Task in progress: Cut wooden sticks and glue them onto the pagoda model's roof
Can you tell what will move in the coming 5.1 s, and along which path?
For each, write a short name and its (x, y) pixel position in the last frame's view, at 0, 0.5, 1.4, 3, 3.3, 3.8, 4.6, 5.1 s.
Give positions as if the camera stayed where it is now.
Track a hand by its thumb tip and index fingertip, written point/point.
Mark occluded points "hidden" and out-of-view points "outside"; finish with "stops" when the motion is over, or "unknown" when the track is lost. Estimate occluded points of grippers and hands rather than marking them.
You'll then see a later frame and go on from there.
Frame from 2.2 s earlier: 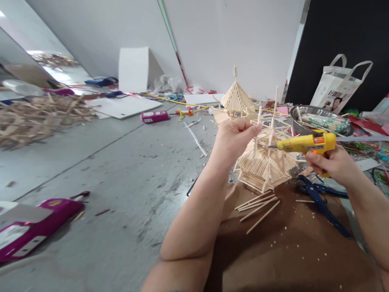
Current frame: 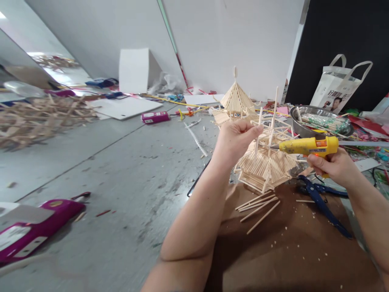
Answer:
yellow hot glue gun: (312, 146) (330, 144) (332, 146) (330, 148) stops
thin wooden stick: (260, 128) (271, 121) (272, 123) hidden (271, 123) stops
left hand: (262, 129)/(255, 140) (272, 121)/(269, 132) (273, 122)/(269, 132) unknown
right hand: (307, 157)/(312, 162) (325, 154)/(321, 158) (327, 156)/(323, 160) (327, 157)/(324, 165) (327, 158)/(323, 163) stops

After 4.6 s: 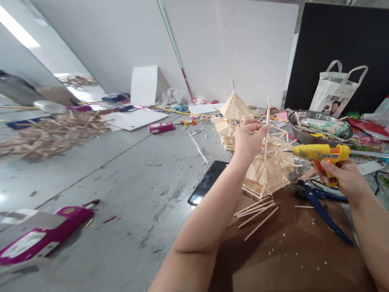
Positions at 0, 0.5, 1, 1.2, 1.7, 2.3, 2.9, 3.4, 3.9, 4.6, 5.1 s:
yellow hot glue gun: (323, 153) (323, 154) (324, 154) (325, 153) (341, 171) (336, 169) (339, 172) stops
right hand: (321, 163)/(317, 167) (320, 164)/(318, 169) (321, 164)/(319, 168) (322, 163)/(318, 166) (341, 166)/(340, 170) (331, 162)/(334, 165) (265, 165)/(269, 156) (264, 163)/(270, 158) stops

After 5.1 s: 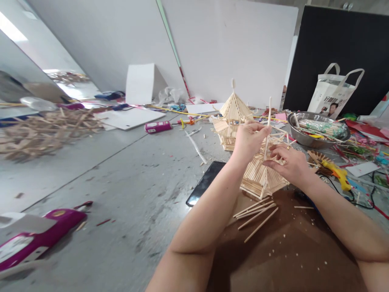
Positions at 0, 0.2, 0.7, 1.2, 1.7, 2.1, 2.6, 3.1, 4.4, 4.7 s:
left hand: (270, 128)/(270, 133) (270, 128)/(270, 133) (270, 127)/(270, 133) (268, 127)/(268, 132) (239, 132)/(240, 134) (238, 143)/(242, 149) (240, 153)/(239, 156) (237, 138)/(241, 148) (230, 139)/(233, 140) unknown
right hand: (263, 163)/(270, 159) (263, 164)/(270, 159) (263, 164)/(270, 158) (263, 165)/(270, 158) (298, 144)/(299, 141) (292, 151)/(288, 148) (291, 145)/(292, 142) (289, 149)/(290, 150) (295, 153)/(296, 151) (294, 152)/(295, 149)

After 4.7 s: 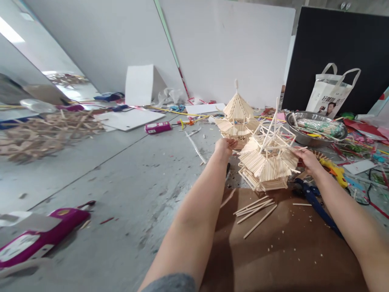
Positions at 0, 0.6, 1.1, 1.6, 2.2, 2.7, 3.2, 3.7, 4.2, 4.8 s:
yellow hot glue gun: (335, 170) (335, 170) (335, 170) (335, 170) (335, 170) (335, 170) (335, 170) (335, 170) (337, 168) (347, 145)
thin wooden stick: hidden hidden (251, 203) (251, 203) (251, 203) (251, 203) hidden hidden (272, 183) (271, 173)
right hand: (292, 151)/(293, 148) (291, 151)/(292, 147) (291, 150)/(293, 147) (293, 153)/(295, 150) (293, 158)/(298, 153) (301, 162)/(305, 156) (321, 180)/(320, 183) (353, 175)/(360, 181) (337, 169)/(342, 174) (335, 161)/(332, 154)

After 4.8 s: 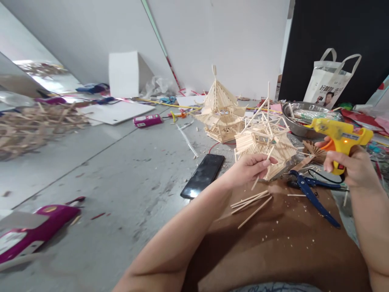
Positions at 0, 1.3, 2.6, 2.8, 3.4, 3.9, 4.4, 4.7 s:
yellow hot glue gun: (340, 135) (317, 154) (320, 154) (315, 157) (350, 133) (341, 146) (336, 155) (333, 160)
thin wooden stick: (263, 166) (264, 167) (265, 167) (264, 167) (260, 163) (259, 162) (254, 154) (248, 150)
left hand: (270, 162)/(277, 165) (271, 162)/(277, 165) (271, 162)/(278, 166) (270, 162)/(277, 166) (266, 158)/(272, 159) (266, 157)/(260, 160) (260, 151)/(250, 155) (255, 148)/(243, 151)
right hand: (329, 153)/(327, 146) (315, 167)/(313, 174) (318, 169)/(314, 174) (312, 170)/(310, 173) (356, 137)/(339, 139) unknown

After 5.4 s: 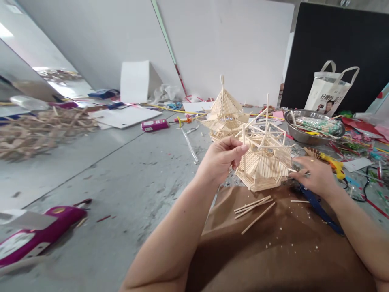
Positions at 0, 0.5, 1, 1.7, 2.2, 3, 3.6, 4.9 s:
yellow hot glue gun: (335, 165) (332, 161) (338, 160) (346, 136) (316, 146) (295, 144) (294, 144) (292, 143)
thin wooden stick: (244, 148) (244, 148) (251, 152) (250, 150) (245, 148) stops
left hand: (250, 147)/(240, 151) (250, 147)/(240, 150) (258, 151)/(249, 152) (255, 150)/(248, 153) (250, 148)/(241, 150) stops
right hand: (294, 171)/(294, 161) (333, 164)/(339, 172) (340, 166)/(342, 168) (348, 143)/(342, 145) (314, 158)/(308, 155) (288, 153)/(297, 164) stops

